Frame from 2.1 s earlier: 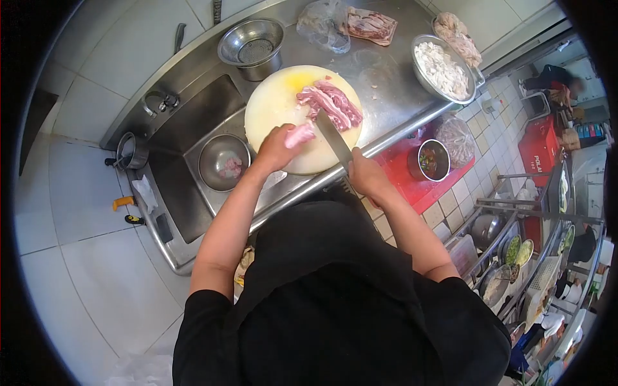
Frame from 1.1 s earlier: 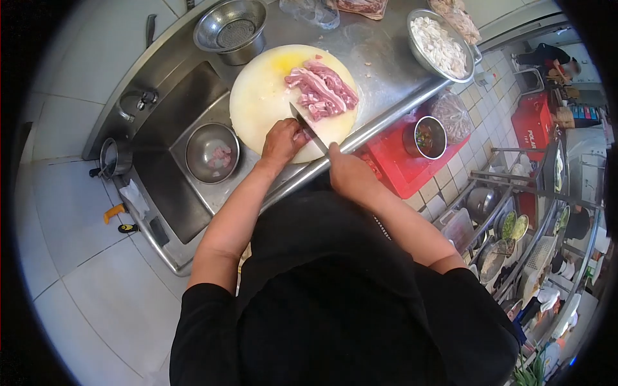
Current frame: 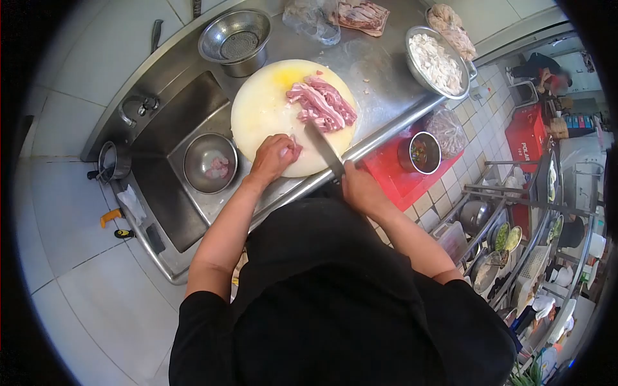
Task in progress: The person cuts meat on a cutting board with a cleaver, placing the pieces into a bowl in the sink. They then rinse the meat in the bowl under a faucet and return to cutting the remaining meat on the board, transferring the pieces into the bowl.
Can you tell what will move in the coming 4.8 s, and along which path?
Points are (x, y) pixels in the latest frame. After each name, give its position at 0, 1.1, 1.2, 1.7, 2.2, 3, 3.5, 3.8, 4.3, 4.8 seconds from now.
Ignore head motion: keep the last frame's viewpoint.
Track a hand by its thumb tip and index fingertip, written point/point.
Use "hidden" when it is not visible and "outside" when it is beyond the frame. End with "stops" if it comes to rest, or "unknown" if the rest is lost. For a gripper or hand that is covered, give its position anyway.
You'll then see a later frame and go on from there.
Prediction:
steel cleaver: (324, 149) (280, 124) (282, 128) (308, 152) (310, 142) (275, 127) (294, 140) (290, 135) (300, 148) (309, 155)
left hand: (297, 153)/(292, 150) (299, 153)/(291, 146) (298, 154)/(291, 145) (298, 154)/(291, 146) (285, 156)/(284, 144) (284, 157)/(282, 148) (289, 157)/(286, 144) (289, 154)/(285, 144) stops
right hand: (346, 181)/(350, 174) (309, 155)/(308, 148) (313, 161)/(311, 154) (338, 181)/(336, 170) (339, 177)/(338, 169) (305, 161)/(304, 154) (321, 169)/(322, 162) (318, 163)/(320, 157) (333, 178)/(331, 172) (338, 182)/(335, 173)

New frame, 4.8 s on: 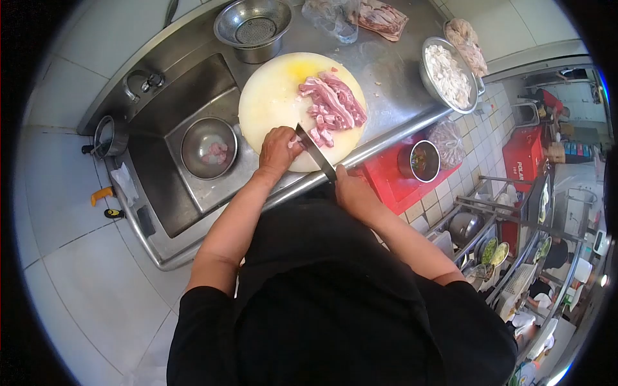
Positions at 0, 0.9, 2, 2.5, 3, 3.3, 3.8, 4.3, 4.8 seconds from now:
steel cleaver: (316, 152) (315, 147) (307, 130) (324, 140) (308, 151) (330, 141) (311, 150) (308, 142) (305, 152)
short pork belly strip: (295, 143) (280, 149) (292, 142) (276, 146) (272, 149) (286, 137) (231, 143) (290, 145) (291, 149)
left hand: (299, 146)/(292, 139) (282, 147)/(274, 141) (288, 150)/(287, 141) (273, 153)/(271, 146) (272, 155)/(268, 149) (280, 146)/(275, 141) (239, 150)/(231, 149) (291, 154)/(287, 147) (290, 153)/(289, 143)
right hand: (342, 182)/(339, 172) (345, 181)/(350, 175) (328, 167)/(333, 162) (344, 171)/(348, 168) (330, 180)/(335, 176) (347, 171)/(353, 168) (332, 176)/(338, 172) (333, 173)/(338, 171) (336, 183)/(337, 179)

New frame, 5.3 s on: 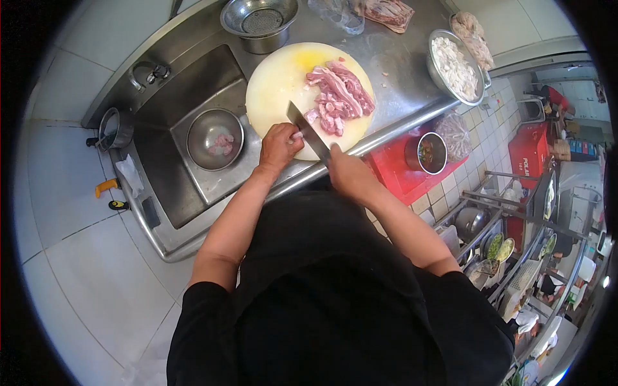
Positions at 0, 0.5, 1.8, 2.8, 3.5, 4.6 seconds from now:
steel cleaver: (309, 131) (307, 132) (384, 138) (272, 128) (268, 112) (329, 148)
handful of diced pork: (327, 119) (327, 119) (332, 114) (250, 103) (220, 140) (220, 140)
left hand: (300, 140)/(297, 130) (300, 138)/(297, 130) (340, 131)/(342, 116) (250, 100)/(249, 101) (199, 129)/(203, 129) (203, 114)/(201, 115)
right hand: (339, 164)/(338, 158) (335, 165)/(335, 158) (389, 166)/(392, 163) (283, 146)/(289, 144) (287, 136)/(290, 133) (336, 183)/(342, 171)

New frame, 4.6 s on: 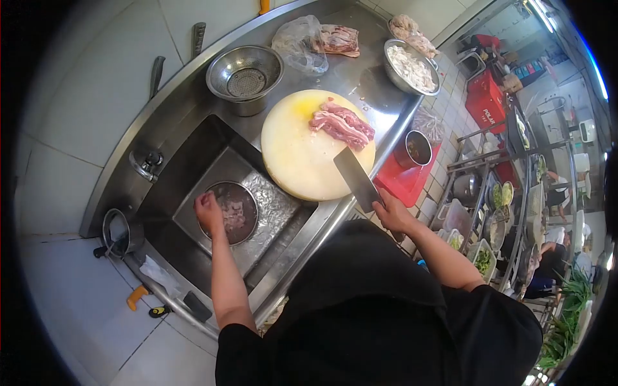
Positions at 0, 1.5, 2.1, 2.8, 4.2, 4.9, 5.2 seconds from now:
steel cleaver: (356, 179) (355, 139) (355, 149) (357, 157) (372, 131) (372, 139) (374, 149)
long pork belly strip: (339, 127) (319, 167) (317, 167) (315, 168) (314, 165) (323, 156) (327, 166)
left hand: (212, 192)/(208, 194) (338, 158)/(331, 148) (340, 160)/(334, 149) (336, 162)/(332, 151) (324, 175)/(316, 158) (332, 162)/(320, 154) (324, 182)/(318, 159)
right hand: (376, 205)/(374, 194) (381, 164)/(379, 161) (387, 174)/(383, 168) (386, 180)/(380, 173) (396, 163)/(393, 157) (389, 164)/(391, 159) (394, 173)/(395, 169)

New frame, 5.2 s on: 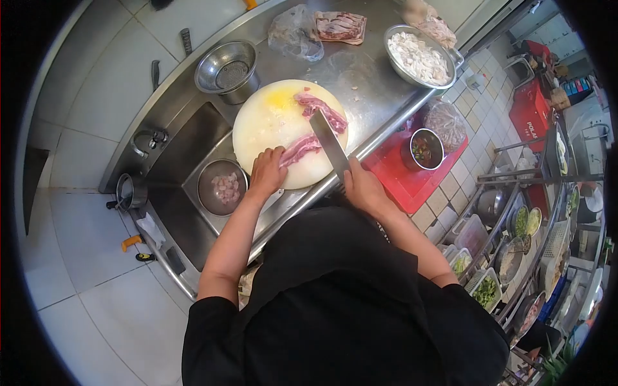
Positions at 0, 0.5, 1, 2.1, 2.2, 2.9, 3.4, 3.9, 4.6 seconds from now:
steel cleaver: (329, 143) (298, 135) (309, 147) (305, 153) (305, 155) (297, 145) (323, 150) (297, 157) (288, 148)
long pork belly strip: (289, 156) (284, 161) (281, 163) (279, 164) (278, 165) (278, 166) (278, 161) (278, 166) (275, 167)
left hand: (286, 171)/(283, 149) (305, 158)/(302, 143) (303, 157)/(302, 149) (298, 166)/(296, 152) (297, 165)/(296, 152) (301, 166)/(299, 155) (295, 162)/(291, 150) (290, 167)/(287, 155) (295, 167)/(292, 161)
right hand: (349, 172)/(354, 167) (326, 163)/(326, 154) (338, 175)/(337, 168) (335, 182)/(334, 175) (335, 184)/(333, 176) (324, 172)/(322, 164) (347, 182)/(348, 175) (325, 185)/(325, 179) (314, 175)/(314, 166)

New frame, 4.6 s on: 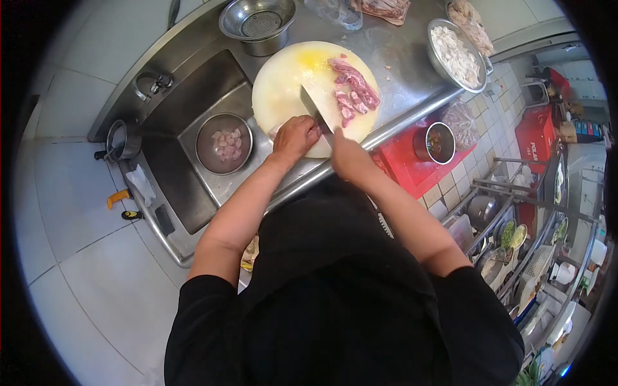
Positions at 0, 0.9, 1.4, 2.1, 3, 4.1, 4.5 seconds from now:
steel cleaver: (317, 113) (335, 108) (357, 122) (339, 120) (326, 101) (315, 102) (315, 101)
long pork belly strip: (296, 130) (297, 126) (316, 115) (324, 126) (327, 126) (316, 129) (316, 125)
left hand: (319, 134)/(316, 127) (298, 140)/(292, 121) (313, 128)/(305, 106) (330, 126)/(328, 118) (330, 131)/(329, 123) (318, 127)/(318, 118) (321, 128)/(319, 120)
right hand: (340, 147)/(340, 138) (356, 149)/(361, 144) (372, 148)/(377, 144) (362, 161)/(361, 149) (349, 137)/(349, 120) (341, 138)/(339, 129) (339, 137)/(337, 129)

